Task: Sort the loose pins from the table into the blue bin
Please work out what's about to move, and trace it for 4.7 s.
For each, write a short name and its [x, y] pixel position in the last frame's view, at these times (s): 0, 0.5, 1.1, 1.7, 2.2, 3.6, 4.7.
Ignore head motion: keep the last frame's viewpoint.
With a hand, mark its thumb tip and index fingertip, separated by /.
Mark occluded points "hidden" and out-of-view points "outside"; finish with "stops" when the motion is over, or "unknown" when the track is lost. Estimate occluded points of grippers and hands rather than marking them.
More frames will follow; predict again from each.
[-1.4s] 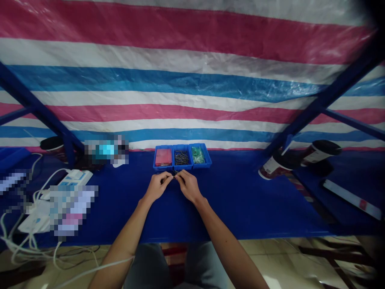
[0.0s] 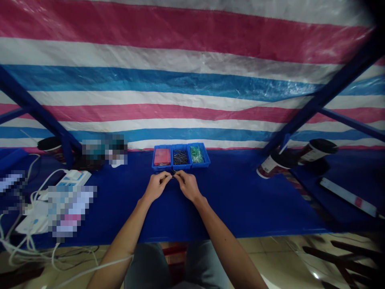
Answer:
small bunch of black pins: [173, 177] [174, 177] [174, 177] [174, 177] [182, 159] hidden hidden
right hand: [176, 176]/[174, 178] [177, 175]/[175, 178] [179, 173]/[177, 177] [179, 173]/[176, 176] [185, 160]/[182, 159] [184, 177]/[183, 179] [178, 177]/[174, 178]

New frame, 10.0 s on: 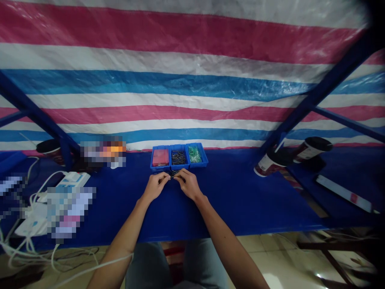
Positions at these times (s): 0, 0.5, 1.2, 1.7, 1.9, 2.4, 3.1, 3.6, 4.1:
small bunch of black pins: [172, 177] [173, 177] [173, 177] [182, 156] hidden hidden hidden hidden hidden
left hand: [169, 177]/[170, 181] [170, 177]/[170, 181] [168, 176]/[169, 180] [162, 172]/[164, 174] [163, 174]/[164, 175] [166, 179]/[167, 177] [164, 175]/[164, 177] stops
right hand: [176, 177]/[174, 179] [176, 176]/[176, 181] [178, 174]/[175, 176] [185, 158]/[183, 156] [184, 166]/[180, 164] [181, 171]/[178, 171] [182, 171]/[178, 171] [179, 173]/[175, 173] [178, 173]/[174, 174]

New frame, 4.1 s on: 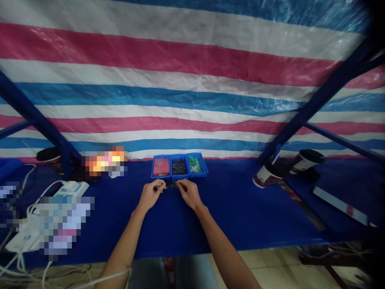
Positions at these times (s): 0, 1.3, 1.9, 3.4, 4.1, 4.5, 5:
right hand: [179, 184]/[175, 184] [173, 188]/[169, 186] [172, 188]/[170, 188] [173, 187]/[170, 187] stops

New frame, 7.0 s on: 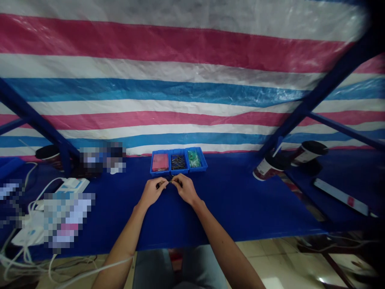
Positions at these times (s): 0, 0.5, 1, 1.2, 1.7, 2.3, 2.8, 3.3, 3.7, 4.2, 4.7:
small bunch of black pins: [170, 182] [170, 182] [171, 181] [169, 181] [169, 181] [177, 172] hidden hidden hidden hidden hidden
left hand: [167, 182]/[168, 186] [167, 182]/[168, 185] [167, 182]/[167, 185] [167, 182]/[168, 186] [167, 181]/[167, 185] [164, 179]/[164, 183] [163, 180]/[164, 179] [165, 183]/[166, 183] [168, 183]/[168, 184] stops
right hand: [173, 182]/[172, 183] [173, 181]/[172, 182] [173, 181]/[171, 183] [172, 182]/[171, 182] [173, 181]/[172, 183] [180, 173]/[176, 173] [181, 178]/[178, 177] [182, 178]/[178, 178] [179, 180]/[175, 180] [173, 183]/[170, 186] [173, 183]/[172, 185]

